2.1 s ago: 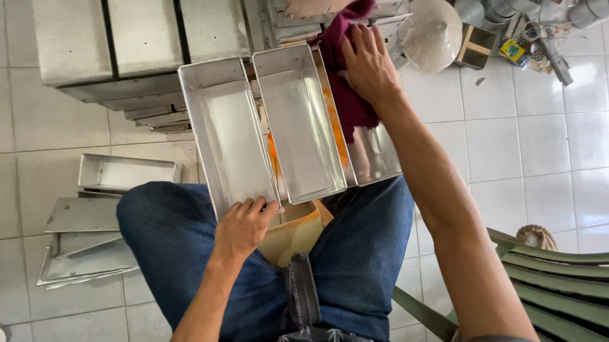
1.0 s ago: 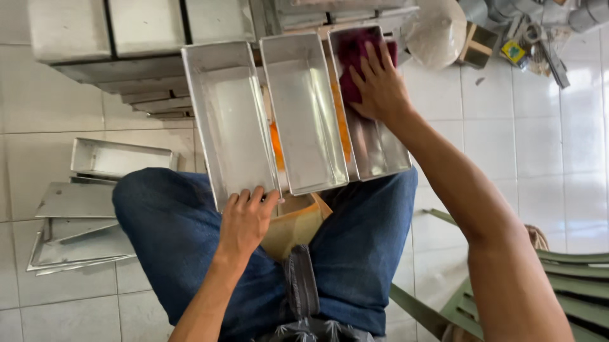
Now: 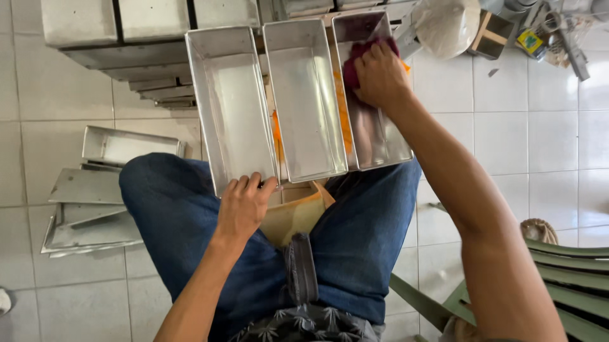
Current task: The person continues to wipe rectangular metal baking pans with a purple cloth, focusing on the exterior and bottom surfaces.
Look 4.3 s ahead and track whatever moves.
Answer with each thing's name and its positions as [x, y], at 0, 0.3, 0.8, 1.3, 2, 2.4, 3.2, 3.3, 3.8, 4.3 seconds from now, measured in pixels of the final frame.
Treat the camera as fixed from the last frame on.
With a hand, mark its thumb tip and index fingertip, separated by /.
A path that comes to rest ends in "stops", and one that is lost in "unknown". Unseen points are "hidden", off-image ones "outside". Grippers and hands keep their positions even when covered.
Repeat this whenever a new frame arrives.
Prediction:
three-compartment metal loaf pan: [304, 101] [306, 100] [303, 105] [306, 104] [300, 101] [311, 95] [314, 70] [316, 67] [333, 74] [334, 60]
purple cloth: [365, 61] [368, 147] [339, 32] [350, 31] [361, 128] [362, 109] outside outside outside [327, 142]
orange plastic basket: [343, 119] [343, 119] [343, 119] [343, 119] [343, 119] [343, 119] [343, 119] [343, 119] [343, 119] [304, 132]
left hand: [278, 190]/[268, 194] [273, 186]/[269, 193] [277, 195]/[270, 194] [280, 194]/[274, 196] [267, 187]/[271, 193] [280, 182]/[278, 185] [157, 63]/[165, 30] [140, 54]/[157, 32] [171, 67]/[187, 85] [185, 57]/[190, 86]
right hand: [351, 92]/[361, 70] [366, 165]/[384, 154] [336, 63]/[337, 34] [356, 63]/[349, 56] [383, 174]/[378, 149] [394, 148]/[396, 140] outside outside outside [323, 132]/[329, 133]

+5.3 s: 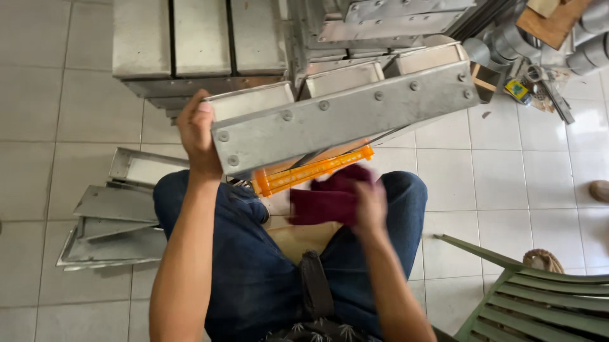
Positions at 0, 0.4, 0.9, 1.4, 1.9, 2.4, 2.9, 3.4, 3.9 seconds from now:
three-compartment metal loaf pan: [338, 112] [344, 117] [348, 117] [341, 113] [351, 113] [345, 118] [345, 111] [343, 123] [335, 120]
purple cloth: [331, 198] [553, 112] [358, 101] [315, 114] [303, 124] [377, 70] [267, 119] [522, 70] [411, 46]
left hand: [212, 110]/[219, 124] [214, 109]/[216, 134] [219, 104]/[231, 127] [208, 100]/[222, 125] [223, 110]/[239, 126] [219, 106]/[223, 132] [212, 105]/[229, 125] [216, 115]/[214, 137] [231, 113]/[215, 125]
right hand: [349, 185]/[352, 174] [575, 107]/outside [348, 106]/[356, 105] [313, 113]/[323, 102] [274, 135]/[284, 118] [406, 75]/[426, 75] [236, 182]/[231, 170] outside [404, 73]/[405, 54]

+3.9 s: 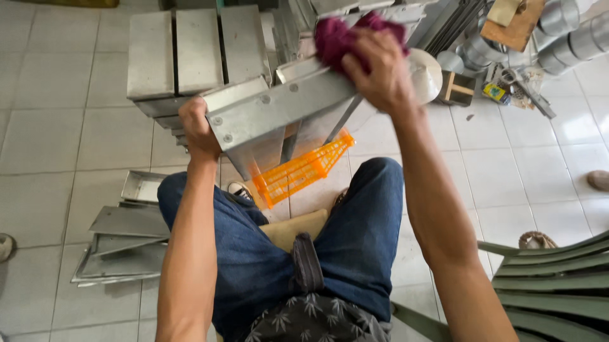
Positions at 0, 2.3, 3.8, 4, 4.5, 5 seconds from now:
three-compartment metal loaf pan: [304, 109] [309, 106] [310, 99] [303, 100] [301, 99] [296, 97]
purple cloth: [350, 42] [478, 24] [264, 111] [263, 130] [341, 143] [282, 150]
left hand: [219, 108]/[207, 117] [210, 116]/[214, 139] [209, 120]/[220, 141] [198, 121]/[209, 140] [198, 117]/[208, 139] [199, 116]/[197, 121]
right hand: [348, 62]/[349, 49] [508, 18]/[491, 3] [238, 127]/[242, 114] [248, 124]/[248, 108] [364, 142]/[361, 136] [276, 169]/[297, 148]

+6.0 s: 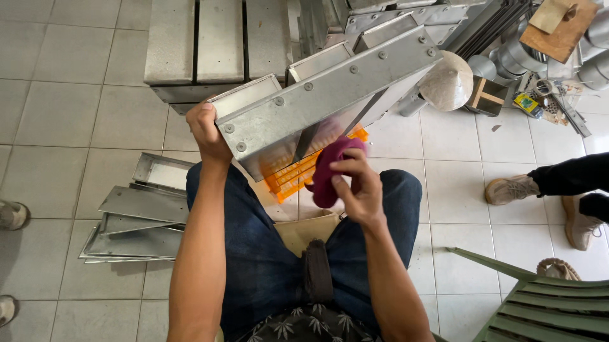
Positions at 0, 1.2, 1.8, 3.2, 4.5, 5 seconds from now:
purple cloth: [333, 169] [291, 164] [293, 157] [292, 157] [294, 157] [298, 173]
right hand: [336, 181]/[336, 171] [304, 170]/[313, 136] [300, 161]/[291, 165] [312, 148]/[297, 154] [307, 146]/[293, 147] [325, 161]/[313, 170]

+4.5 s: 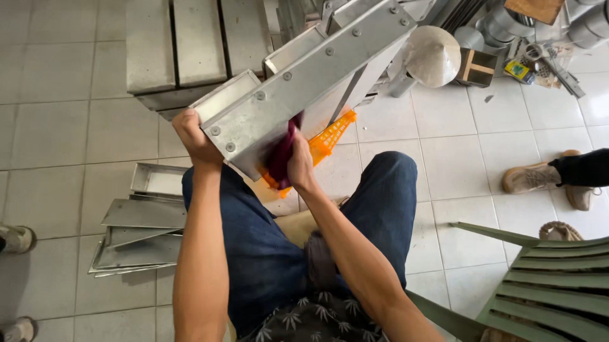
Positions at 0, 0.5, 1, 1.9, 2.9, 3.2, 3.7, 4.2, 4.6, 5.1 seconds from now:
three-compartment metal loaf pan: [303, 91] [307, 90] [306, 91] [310, 84] [309, 79] [308, 76] [305, 79] [302, 84] [299, 91] [301, 93]
purple cloth: [284, 152] [290, 168] [334, 139] [316, 165] [314, 160] [328, 145] [316, 157] [381, 102] [352, 108] [318, 147]
left hand: [208, 117]/[198, 118] [216, 116]/[203, 117] [205, 119]/[209, 126] [206, 113]/[218, 130] [210, 115]/[219, 132] [207, 123]/[217, 141] [208, 110]/[215, 121] [207, 107]/[201, 117] [175, 113]/[183, 127] [182, 99]/[196, 109]
right hand: [296, 139]/[282, 142] [315, 153]/[304, 163] [306, 178]/[305, 167] [291, 146]/[295, 154] [288, 174]/[298, 162] [311, 193]/[301, 145] [302, 185]/[303, 174] [387, 115]/[402, 98] [374, 112]/[360, 98] [342, 114]/[332, 114]

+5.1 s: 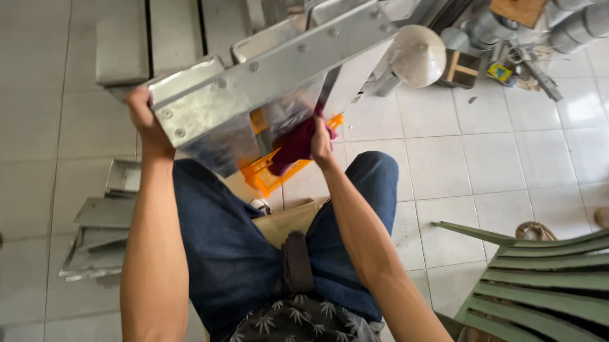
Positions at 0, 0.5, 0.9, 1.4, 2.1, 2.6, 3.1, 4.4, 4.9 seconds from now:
three-compartment metal loaf pan: [274, 87] [272, 97] [279, 98] [277, 98] [281, 101] [287, 85] [287, 92] [287, 91] [275, 97]
purple cloth: [295, 144] [315, 121] [311, 145] [304, 157] [350, 121] [343, 104] [358, 101] [445, 83] [385, 76]
left hand: [142, 92]/[159, 102] [138, 107]/[144, 114] [146, 111]/[154, 115] [159, 109]/[160, 120] [177, 111]/[170, 124] [186, 114]/[178, 121] [177, 126]/[179, 133] [163, 119]/[173, 131] [147, 135]/[154, 155]
right hand: [319, 110]/[309, 110] [338, 100]/[328, 84] [333, 112]/[313, 112] [317, 127]/[314, 121] [339, 129]/[348, 122] [321, 118]/[324, 110] [339, 106]/[344, 105] [402, 104]/[410, 105] [395, 24]/[381, 33]

